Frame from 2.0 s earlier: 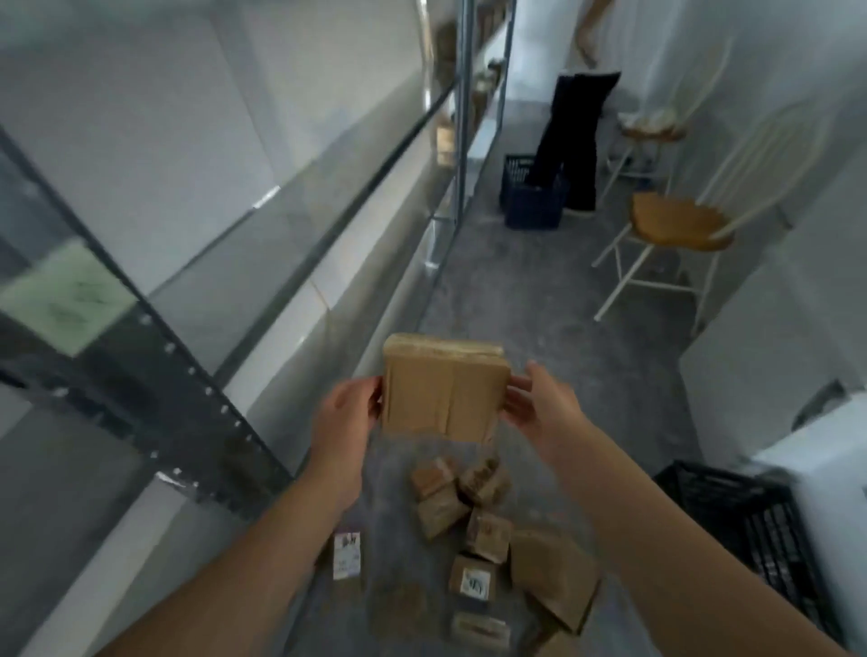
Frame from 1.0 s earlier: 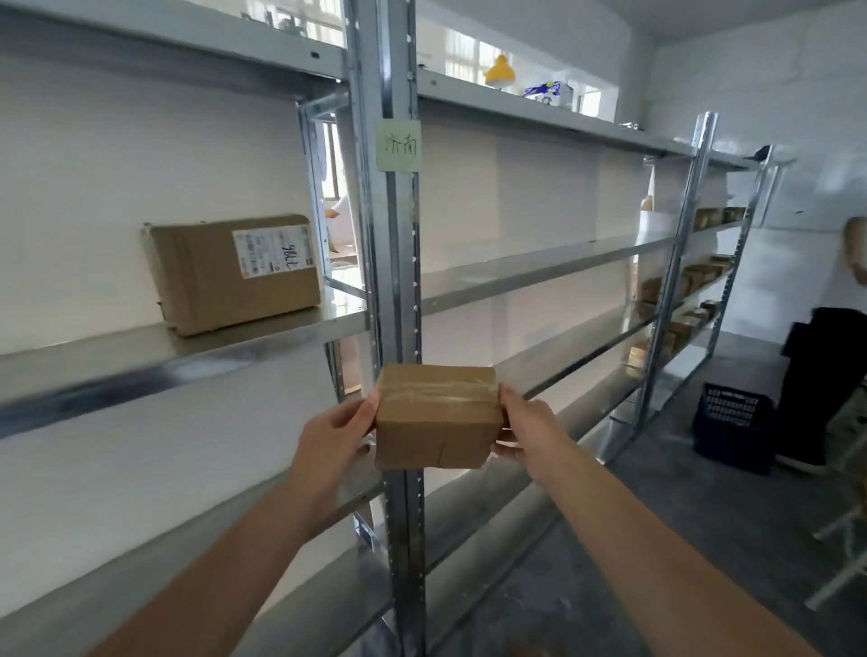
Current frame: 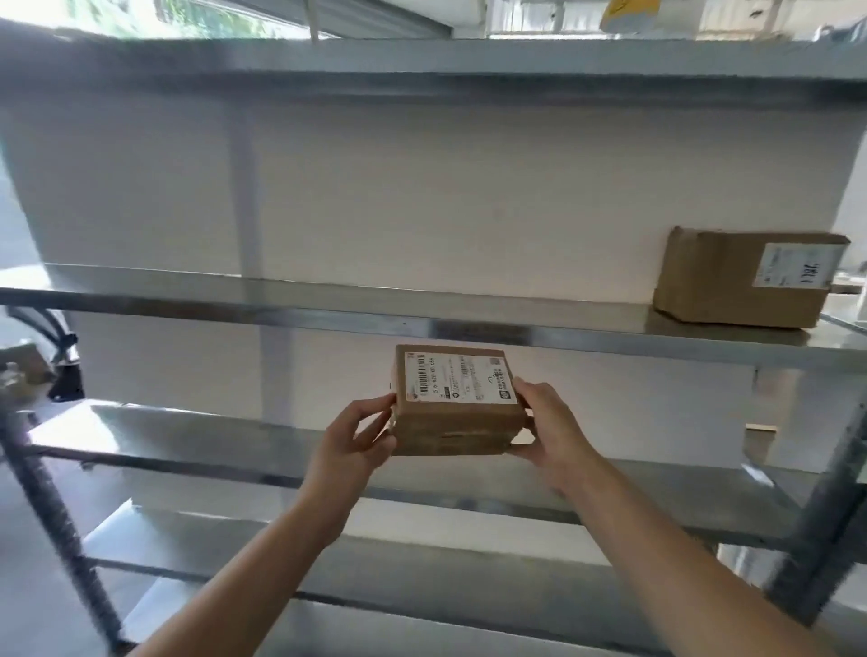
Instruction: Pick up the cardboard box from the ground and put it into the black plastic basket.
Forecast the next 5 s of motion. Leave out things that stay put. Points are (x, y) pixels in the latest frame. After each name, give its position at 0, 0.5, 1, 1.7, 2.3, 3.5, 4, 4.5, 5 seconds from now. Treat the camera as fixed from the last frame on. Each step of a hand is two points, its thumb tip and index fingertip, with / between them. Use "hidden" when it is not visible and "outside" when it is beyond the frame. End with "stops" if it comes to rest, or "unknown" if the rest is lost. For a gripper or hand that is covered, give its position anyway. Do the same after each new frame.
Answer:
cardboard box with printed white shipping label: (457, 398) (275, 401) (151, 426) (1, 509) outside outside outside outside outside
left hand: (390, 441)/(399, 410) (228, 450)/(212, 411) (88, 456)/(40, 445) outside outside outside outside outside outside
right hand: (510, 384)/(506, 397) (334, 372)/(320, 363) (202, 409)/(211, 401) (47, 505)/(48, 484) outside outside outside outside outside

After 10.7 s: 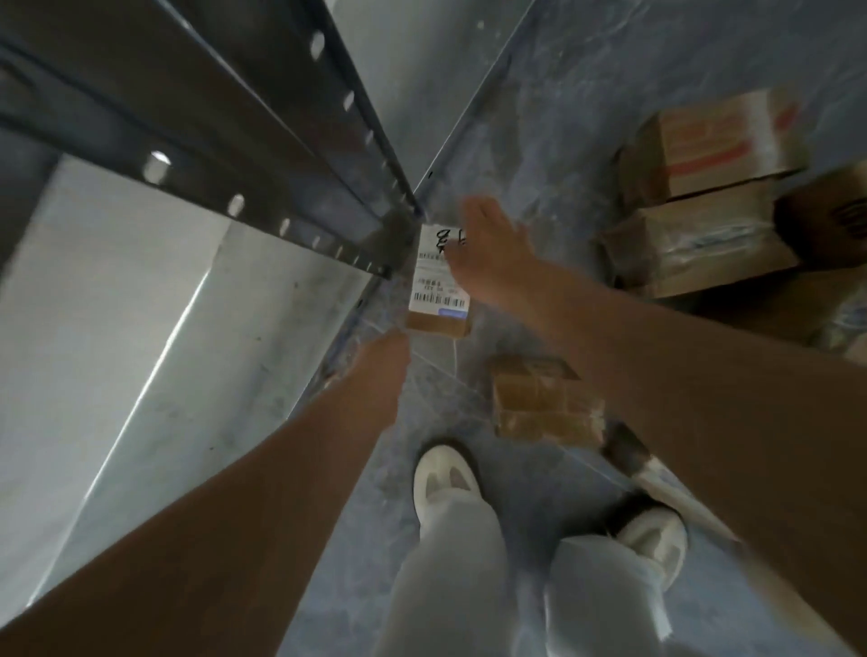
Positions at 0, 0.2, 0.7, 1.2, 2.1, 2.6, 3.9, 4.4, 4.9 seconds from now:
small cardboard box with black handwriting and blue patch on label: (440, 279) (440, 281) (702, 158) hidden hidden hidden hidden hidden outside
left hand: (402, 349)/(408, 352) (416, 362)/(426, 343) (554, 305)/(559, 202) unknown
right hand: (457, 238)/(456, 208) (459, 245)/(449, 236) (819, 101)/(763, 127) unknown

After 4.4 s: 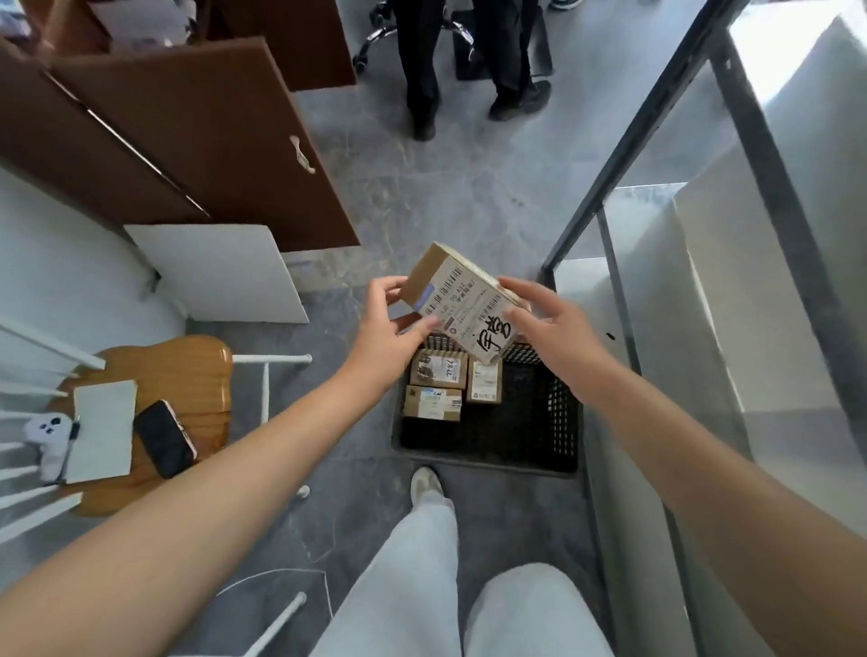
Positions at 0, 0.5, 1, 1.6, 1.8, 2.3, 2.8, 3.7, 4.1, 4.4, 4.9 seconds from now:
small cardboard box with black handwriting and blue patch on label: (465, 302) (468, 384) (496, 427) (483, 427) (482, 424) (482, 418) (499, 376) hidden hidden hidden hidden
left hand: (437, 322)/(414, 288) (435, 387)/(435, 390) (472, 428)/(472, 418) (465, 431)/(467, 427) (466, 431)/(469, 426) (454, 438)/(458, 443) (472, 271)/(467, 248) unknown
right hand: (504, 306)/(495, 280) (488, 385)/(497, 361) (505, 427)/(513, 414) (488, 437)/(504, 425) (490, 432)/(504, 425) (478, 423)/(500, 413) (513, 277)/(529, 249) unknown

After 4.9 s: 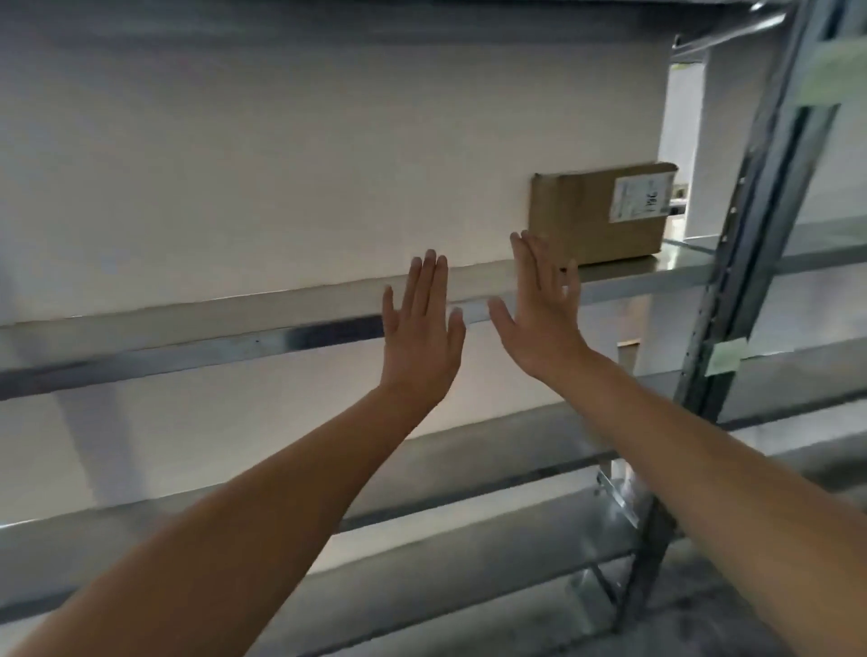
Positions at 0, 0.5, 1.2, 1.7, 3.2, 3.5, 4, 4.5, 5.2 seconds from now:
small taped cardboard box with torn label and yellow mark: hidden outside outside outside outside (750, 637) outside outside (462, 614)
left hand: (450, 308)/(436, 261) (759, 392)/(760, 343) (828, 474)/(839, 439) (843, 517)/(844, 486) outside (715, 609)/(728, 636) (808, 483)/(811, 480) (759, 457)/(762, 469) (380, 655)/(377, 642)
right hand: (496, 294)/(519, 234) (827, 407)/outside outside outside outside outside outside (862, 469)/(866, 480) (476, 522)/(477, 532)

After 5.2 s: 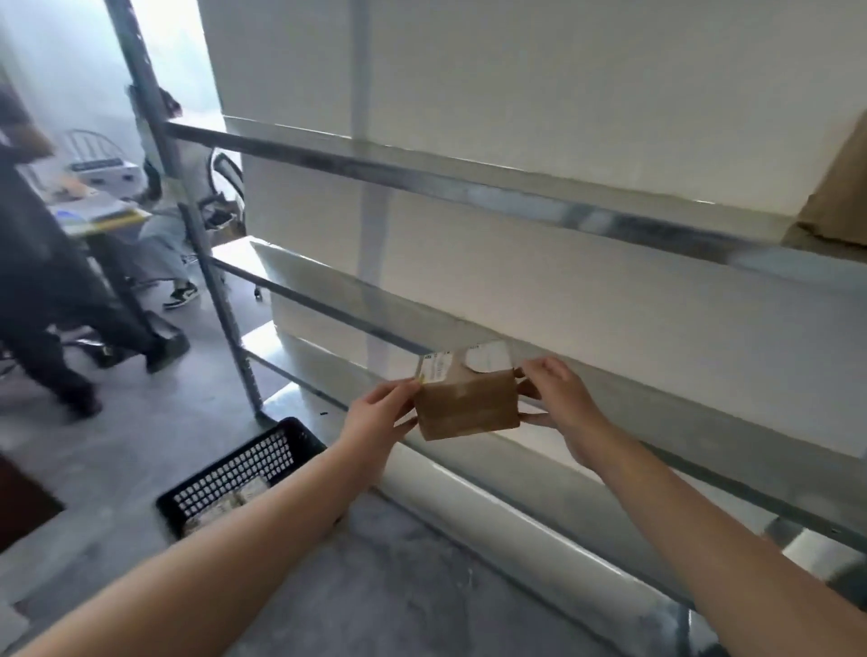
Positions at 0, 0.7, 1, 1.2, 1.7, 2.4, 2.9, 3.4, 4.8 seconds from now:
small taped cardboard box with torn label and yellow mark: (466, 390) (177, 396) (194, 383) (209, 374) (227, 445) (260, 474) (276, 459) (271, 465) hidden
left hand: (416, 387)/(420, 387) (142, 434)/(135, 424) (168, 413)/(164, 416) (177, 405)/(179, 403) (211, 474)/(204, 473) (254, 499)/(252, 497) (272, 477)/(271, 477) (280, 480)/(284, 474) (101, 126)/(74, 87)
right hand: (520, 367)/(517, 374) (185, 406)/(221, 370) (205, 395)/(223, 361) (219, 386)/(232, 357) (245, 459)/(250, 438) (279, 482)/(283, 469) (293, 459)/(295, 452) (296, 476)/(290, 465) (143, 134)/(134, 91)

